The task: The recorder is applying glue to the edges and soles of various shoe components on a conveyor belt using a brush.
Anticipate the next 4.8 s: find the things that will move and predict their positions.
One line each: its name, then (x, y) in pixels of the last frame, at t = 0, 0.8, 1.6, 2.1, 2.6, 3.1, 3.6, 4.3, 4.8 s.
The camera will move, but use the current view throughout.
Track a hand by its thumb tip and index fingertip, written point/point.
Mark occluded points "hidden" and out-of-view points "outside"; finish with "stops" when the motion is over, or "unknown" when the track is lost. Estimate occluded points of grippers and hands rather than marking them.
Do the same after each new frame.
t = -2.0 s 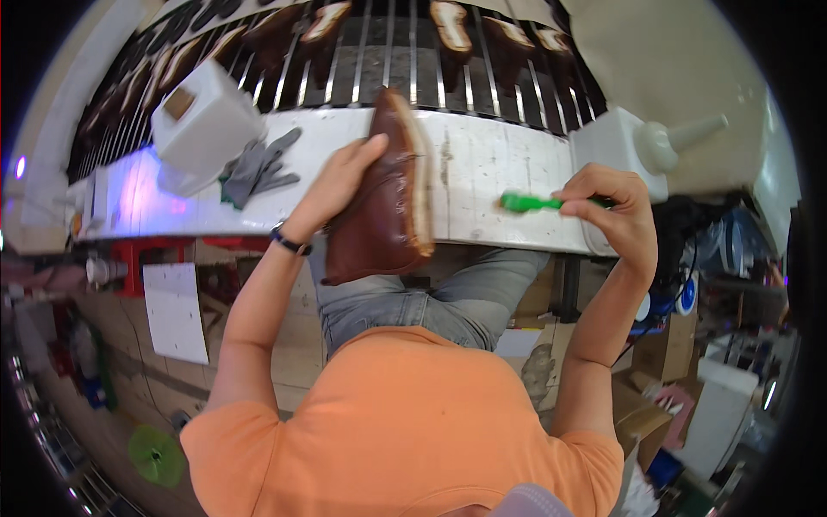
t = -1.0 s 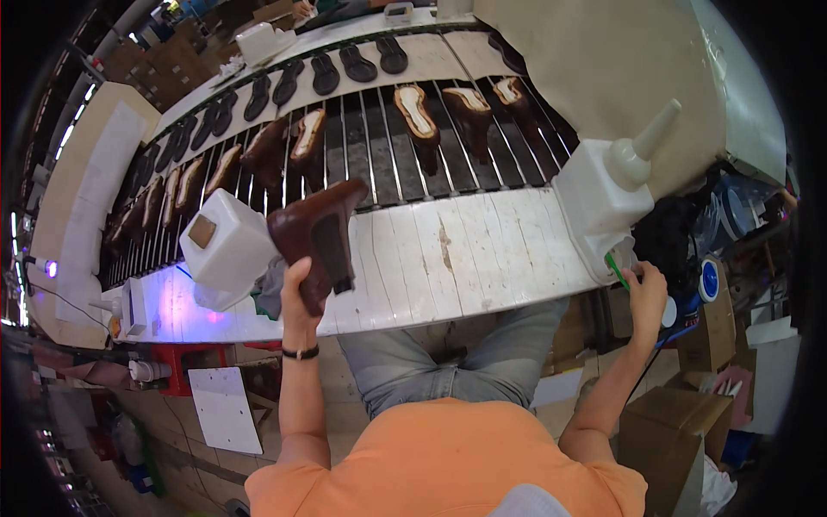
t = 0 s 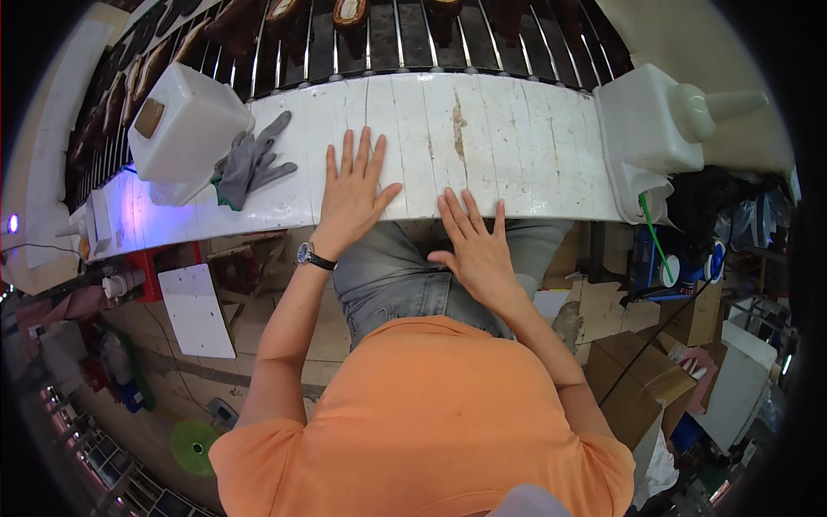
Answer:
strip of clear tape: hidden hidden hidden (415, 155) (414, 166) (405, 162) (416, 155) (400, 182) (421, 192)
left hand: (396, 183)/(380, 136) (370, 169)/(371, 153) (410, 156)/(402, 155) (411, 148)/(405, 145) (405, 180)/(407, 173) (390, 140)/(392, 137) (414, 177)/(414, 177) (384, 183)/(382, 177) (415, 200)/(412, 196)
right hand: (431, 255)/(445, 197) (411, 194)/(417, 155) (449, 176)/(451, 153) (420, 157)/(422, 155) (427, 180)/(428, 170) (413, 169)/(414, 166) (428, 158)/(427, 153) (422, 196)/(423, 191) (429, 186)/(432, 181)

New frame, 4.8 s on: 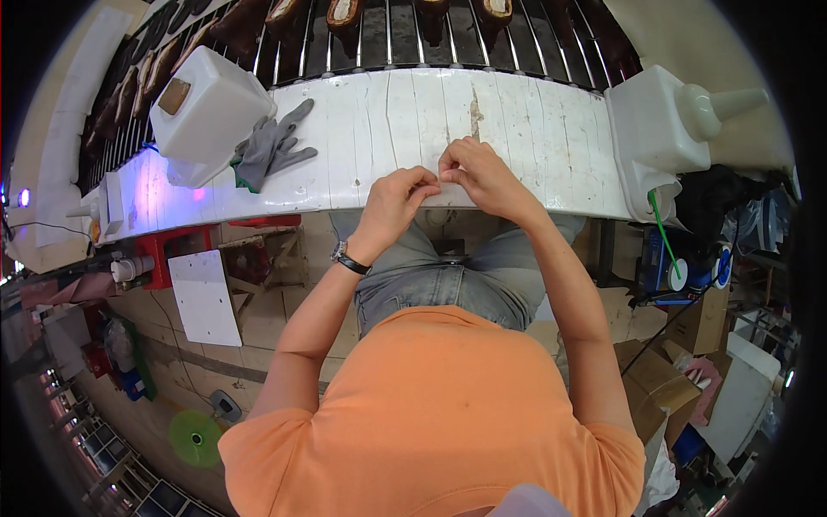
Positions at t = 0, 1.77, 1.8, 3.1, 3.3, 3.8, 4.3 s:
strip of clear tape: (438, 181) (452, 177) (450, 175) (455, 184) (455, 178) (485, 152) (450, 199)
left hand: (431, 189)/(429, 185) (442, 193)/(435, 189) (441, 192)/(435, 191) (445, 184)/(449, 180) (443, 184)/(442, 177) (449, 200)/(445, 196) (445, 203)/(439, 201)
right hand: (446, 175)/(449, 171) (466, 178)/(466, 166) (467, 177)/(467, 162) (453, 196)/(453, 181) (462, 182)/(462, 175) (491, 158)/(490, 155) (455, 204)/(455, 199)

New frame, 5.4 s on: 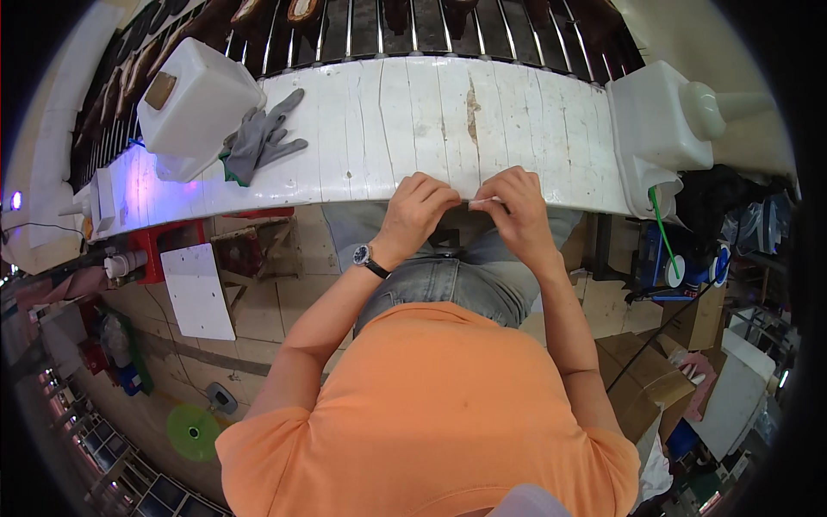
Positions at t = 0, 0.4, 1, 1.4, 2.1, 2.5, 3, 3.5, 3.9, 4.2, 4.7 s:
brown leather boot: (395, 14) (395, 14) (395, 14) (395, 14) (395, 14) (395, 14) outside (373, 28) (438, 93) (416, 105) (398, 93)
green glue brush: (663, 230) (663, 230) (663, 230) (663, 230) (663, 230) (663, 230) (663, 230) (663, 230) (661, 220) (648, 217) (649, 222)
strip of clear tape: (469, 202) (473, 124) (430, 95) (451, 50) hidden hidden hidden hidden hidden hidden hidden
left hand: (448, 203)/(449, 196) (416, 123)/(414, 116) (417, 112)/(408, 91) (427, 74)/(428, 75) (352, 33)/(352, 26) (368, 23)/(341, 14) outside (364, 115)/(328, 66) (373, 98)/(357, 78) (398, 73)/(366, 65) (388, 119)/(334, 87)
right hand: (485, 201)/(487, 198) (486, 132)/(482, 116) (434, 94)/(439, 93) (463, 63)/(469, 48) (520, 62)/(522, 62) (580, 113)/(592, 125) (620, 142)/(631, 128) (574, 137)/(577, 108) (660, 200)/(672, 195) (656, 227)/(661, 225) (653, 229)/(652, 226)

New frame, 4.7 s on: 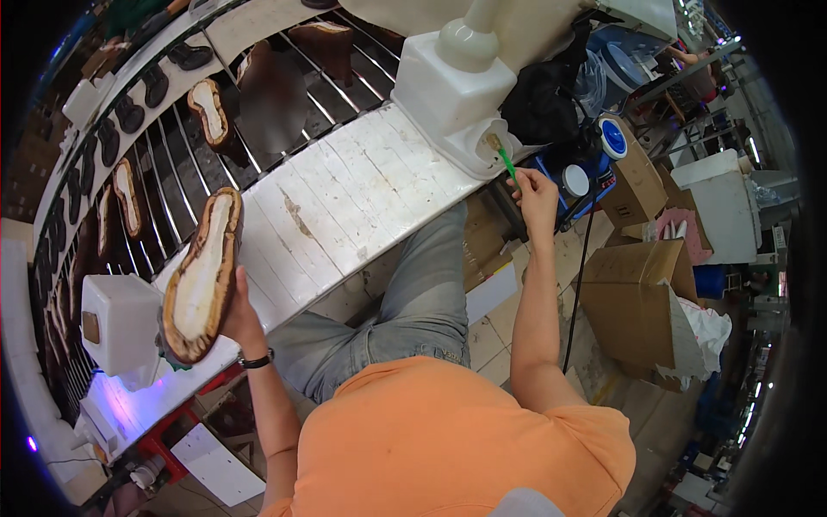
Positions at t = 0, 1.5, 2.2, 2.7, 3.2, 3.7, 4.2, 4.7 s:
brown leather boot: (203, 275) (264, 304) stops
green glue brush: (510, 169) (329, 243) (327, 227) (332, 234) (351, 330) (348, 330) (319, 265) (310, 276)
left hand: (240, 267)/(194, 267) (332, 294)/(251, 322) (329, 293)/(256, 321) (330, 288)/(256, 319) (326, 289)/(248, 314) (319, 291)/(241, 306) (319, 288)/(234, 283) (316, 329)/(247, 255)
right hand: (513, 174)/(511, 173) (323, 253)/(321, 247) (319, 233)/(323, 231) (326, 241)/(328, 241) (338, 332)/(327, 323) (329, 316)/(322, 309) (320, 290)/(315, 282) (304, 288)/(288, 279)

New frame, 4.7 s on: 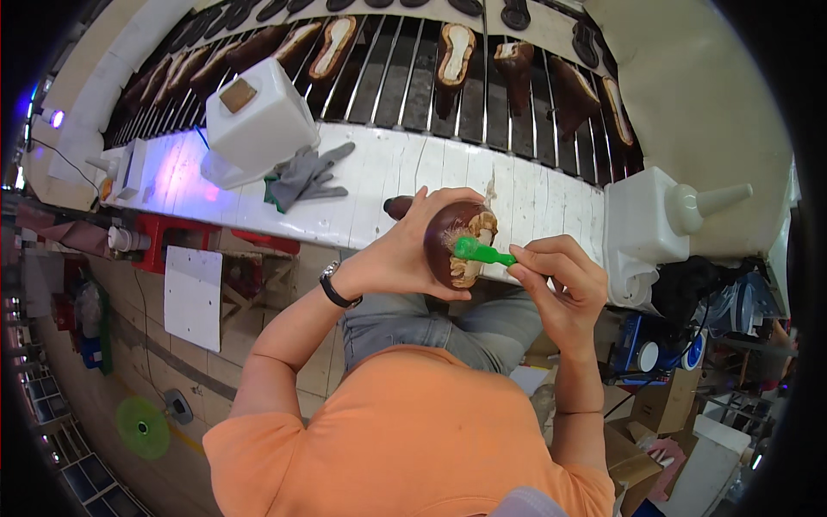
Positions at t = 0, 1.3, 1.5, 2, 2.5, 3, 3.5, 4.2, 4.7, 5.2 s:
brown leather boot: (459, 242) (462, 163) (435, 150) (426, 177) (405, 195) (457, 211) (475, 208) (484, 210) (477, 211) (478, 213)
green glue brush: (504, 258) (502, 130) (551, 194) (632, 304) (619, 308) (558, 187) (530, 160) (547, 126) (539, 214) (536, 204)
left hand: (466, 295)/(479, 198) (428, 181)/(486, 136) (404, 171)/(440, 133) (407, 132)/(455, 142) (416, 172)/(446, 171) (419, 148)/(467, 161) (455, 169)/(475, 145) (483, 215)/(470, 136) (455, 164)/(484, 151) (456, 154)/(486, 157)
right hand: (515, 266)/(518, 251) (522, 142)/(524, 134) (572, 216)/(575, 203) (631, 309)/(634, 313) (624, 313)/(614, 308) (572, 202)/(568, 195) (538, 171)/(541, 166) (562, 134)/(564, 135) (550, 226)/(551, 212) (551, 220)/(557, 212)

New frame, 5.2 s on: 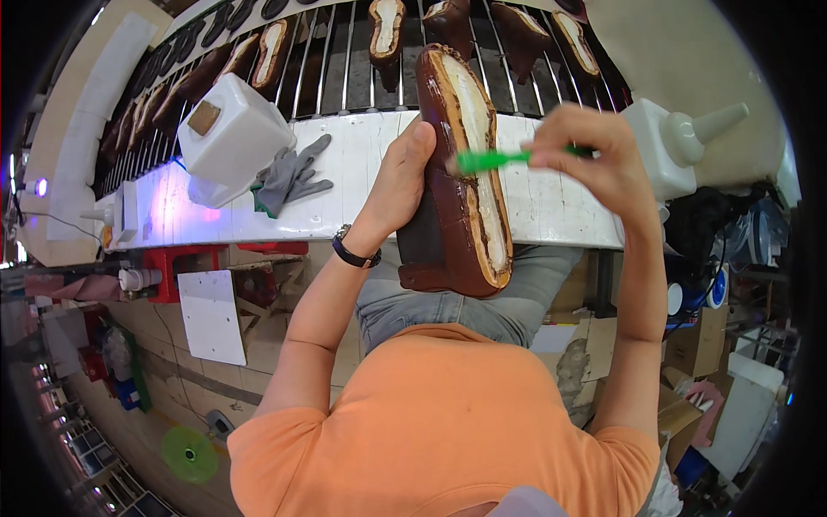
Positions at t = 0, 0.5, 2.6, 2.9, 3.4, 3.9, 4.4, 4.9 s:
brown leather boot: (459, 178) (467, 187) (397, 179) (345, 188) (393, 215) (343, 199) (407, 176) (389, 166)
green glue brush: (517, 156) (526, 174) (553, 113) (534, 123) (456, 148) (507, 188) (541, 222) (553, 211)
left hand: (420, 122)/(457, 119) (433, 116)/(471, 127) (369, 125)/(395, 132) (370, 199)/(322, 154) (395, 226)/(371, 214) (383, 208)/(320, 178) (415, 211)/(391, 163) (401, 213)/(363, 170)
right hand: (537, 171)/(542, 161) (542, 179)/(545, 172) (562, 123)/(558, 125) (540, 140)/(534, 141) (466, 157)/(467, 158) (502, 195)/(501, 204) (540, 222)/(530, 226) (548, 203)/(547, 210)

